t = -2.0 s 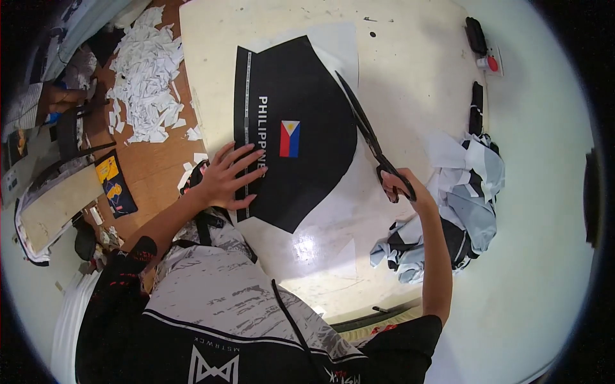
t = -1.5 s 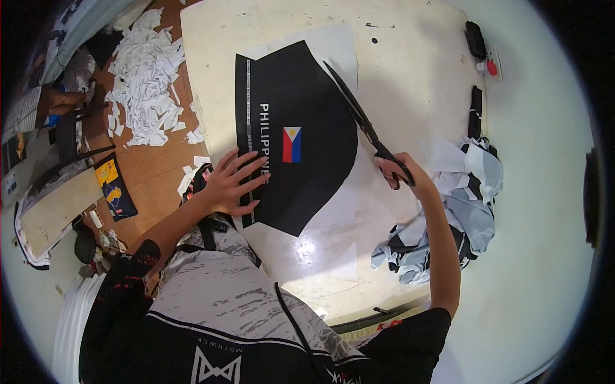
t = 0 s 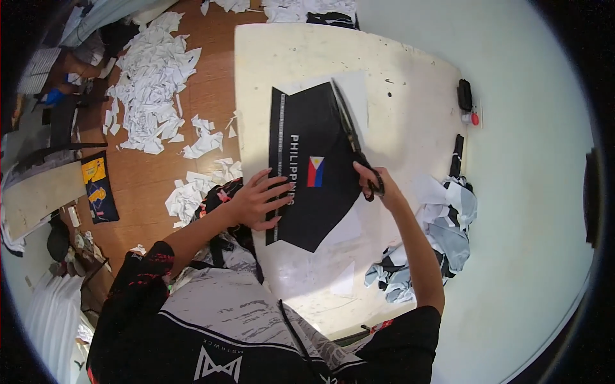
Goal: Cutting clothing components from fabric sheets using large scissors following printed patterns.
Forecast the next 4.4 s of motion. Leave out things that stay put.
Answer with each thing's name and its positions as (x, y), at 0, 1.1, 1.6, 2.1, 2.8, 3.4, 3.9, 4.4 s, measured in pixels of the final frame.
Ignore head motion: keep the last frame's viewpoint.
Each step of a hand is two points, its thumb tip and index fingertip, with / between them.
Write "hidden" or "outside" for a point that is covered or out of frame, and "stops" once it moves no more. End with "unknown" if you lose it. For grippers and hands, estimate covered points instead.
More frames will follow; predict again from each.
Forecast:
large black scissors: (357, 152) (331, 257) (264, 324) (279, 320) (254, 279) (251, 270) (247, 266) (244, 269)
black Philippines flag sleeve panel: (313, 167) (317, 174) (330, 201) (329, 206) (349, 234) (341, 236) stops
left hand: (276, 216)/(289, 200) (308, 221)/(331, 195) (337, 265)/(361, 251) (336, 252)/(354, 235) (273, 221)/(285, 201) (280, 228)/(287, 196) unknown
right hand: (357, 165)/(370, 185) (311, 268)/(315, 273) (245, 324)/(241, 331) (254, 323)/(253, 323) (236, 297)/(232, 304) (229, 285)/(225, 291) (222, 277)/(217, 285) (220, 280)/(215, 288)

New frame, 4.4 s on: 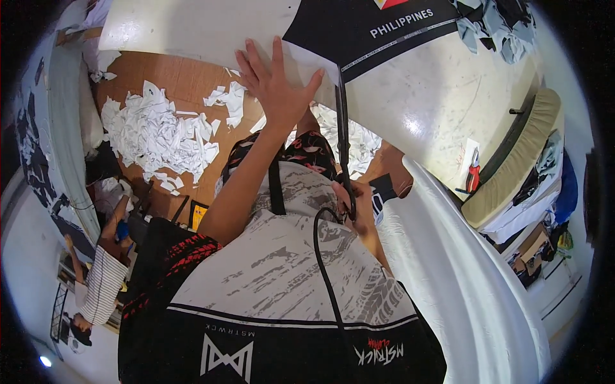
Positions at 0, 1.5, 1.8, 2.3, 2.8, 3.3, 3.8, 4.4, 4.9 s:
large black scissors: (344, 149) (351, 149) (356, 147) (364, 137) (369, 123) (358, 128) (360, 140) (362, 148) (364, 149)
black Philippines flag sleeve panel: (380, 15) (381, 6) (374, 3) (357, 5) (344, 13) (348, 10) (360, 12) (369, 11) (371, 11)
left hand: (320, 75)/(282, 38) (323, 76)/(276, 38) (315, 75)/(267, 39) (301, 85)/(265, 60) (300, 92)/(257, 67) (305, 93)/(260, 64) (309, 91)/(264, 60) (316, 88)/(268, 55) (317, 86)/(268, 52)
right hand: (330, 185)/(337, 198) (346, 185)/(353, 197) (355, 184)/(364, 197) (376, 173)/(382, 181) (383, 161)/(394, 167) (366, 169)/(378, 171) (363, 182)/(371, 190) (358, 186)/(363, 195) (363, 189)/(369, 199)

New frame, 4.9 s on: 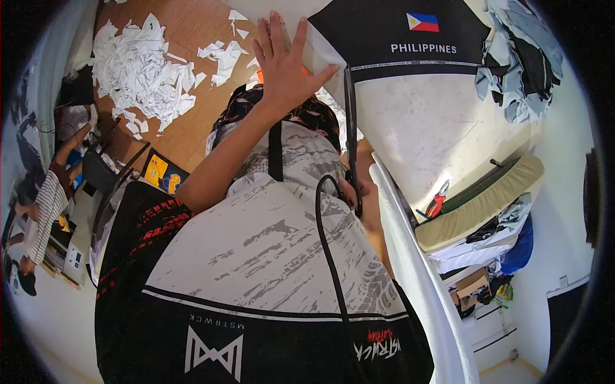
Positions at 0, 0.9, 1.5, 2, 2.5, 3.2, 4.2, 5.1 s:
large black scissors: (352, 144) (374, 121) (370, 112) (359, 98) (354, 98) (355, 95) (385, 147) (427, 139)
black Philippines flag sleeve panel: (417, 29) (407, 23) (403, 22) (401, 22) (400, 22) (401, 21) outside hidden
left hand: (334, 70)/(306, 21) (317, 72)/(288, 32) (314, 75)/(284, 34) (320, 74)/(278, 32) (319, 75)/(273, 32) (313, 74)/(278, 32) (265, 15)/(269, 1) (451, 48)/(463, 50)
right hand: (340, 181)/(341, 192) (378, 161)/(389, 169) (374, 151)/(388, 157) (365, 137)/(379, 145) (361, 139)/(375, 145) (359, 137)/(374, 149) (356, 158)/(346, 174) (394, 139)/(412, 151)

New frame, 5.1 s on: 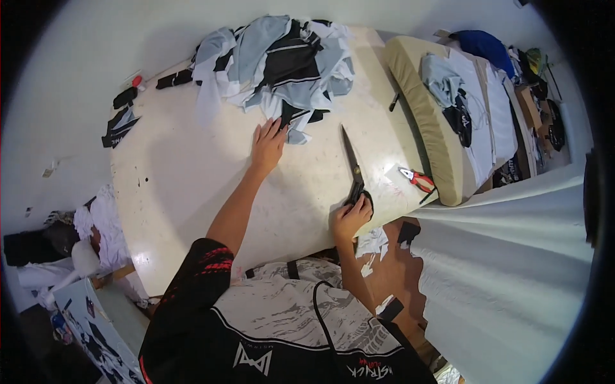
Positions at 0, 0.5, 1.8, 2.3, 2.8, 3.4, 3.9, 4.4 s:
large black scissors: (357, 177) (354, 176) (353, 206) stops
large black fabric panel with white margin: (286, 117) (281, 126) (211, 230) (233, 178) (234, 181) (195, 205) (190, 215) (238, 189)
left hand: (285, 138)/(286, 127) (287, 137)/(281, 133) (55, 232)/(38, 225) (180, 182)/(160, 174) (185, 211)/(164, 206) (171, 222)/(154, 220) (214, 186)/(194, 177) (228, 238)/(210, 223)
right hand: (350, 206)/(363, 193) (350, 204)/(363, 191) (318, 115)/(324, 109) (288, 180)/(291, 165) (297, 216)/(298, 197) (286, 262)/(283, 258) (254, 279)/(245, 270) (294, 215)/(285, 204)

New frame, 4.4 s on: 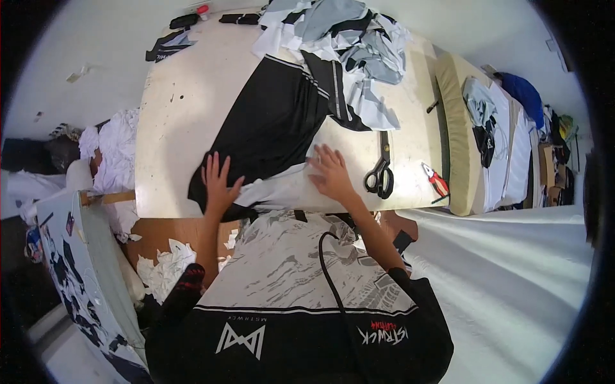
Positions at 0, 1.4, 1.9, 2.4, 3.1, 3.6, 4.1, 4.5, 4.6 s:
large black scissors: (382, 166) (382, 166) (382, 166) (382, 166) (382, 166) (392, 179) (401, 187) (361, 129) (384, 150)
large black fabric panel with white margin: (269, 130) (262, 155) (266, 118) (284, 45) (272, 94) (268, 107) (263, 107) (256, 113) (265, 119)
left hand: (241, 177)/(228, 156) (162, 185)/(162, 173) (162, 89)/(169, 77) (60, 106)/(62, 71) (186, 142)/(172, 129) (190, 143)/(173, 132) (187, 143)/(170, 133) (191, 151)/(172, 140) (194, 158)/(175, 147)
right hand: (316, 173)/(311, 159) (344, 251)/(333, 241) (359, 90)/(364, 81) (457, 128)/(452, 94) (367, 159)/(366, 152) (386, 196)/(394, 189) (390, 210)/(393, 206) (361, 160)/(373, 146) (374, 177)/(386, 168)

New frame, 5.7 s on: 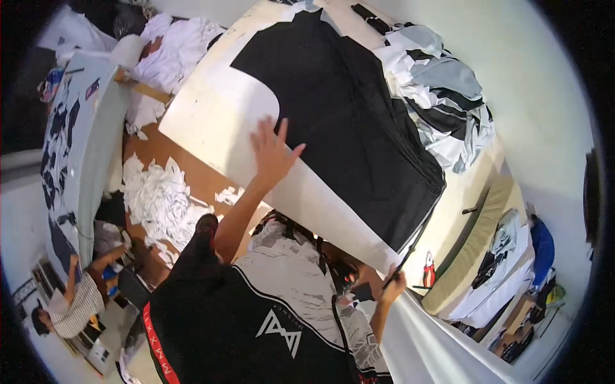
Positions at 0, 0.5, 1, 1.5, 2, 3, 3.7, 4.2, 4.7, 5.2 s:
large black scissors: (411, 250) (402, 287) (400, 280) (398, 273) (396, 264) (389, 259) (384, 254) (379, 247) stops
large black fabric panel with white margin: (341, 130) (341, 130) (387, 214) (386, 211) (392, 219) (390, 216) (382, 200) (377, 193) (376, 205) (381, 204)
left hand: (302, 146)/(283, 120) (367, 250)/(378, 235) (373, 271)/(374, 263) (377, 258)/(376, 260) (378, 258)/(377, 260) (376, 260)/(376, 261) (374, 261)/(375, 262) (374, 261)/(374, 263) (339, 231)/(324, 217) (344, 232)/(318, 213)
right hand: (395, 265)/(391, 276) (400, 307)/(399, 313) (404, 304)/(412, 308) (405, 297)/(408, 301) (402, 293)/(407, 296) (392, 286)/(397, 288) (388, 281)/(394, 284) (381, 273)/(386, 277) stops

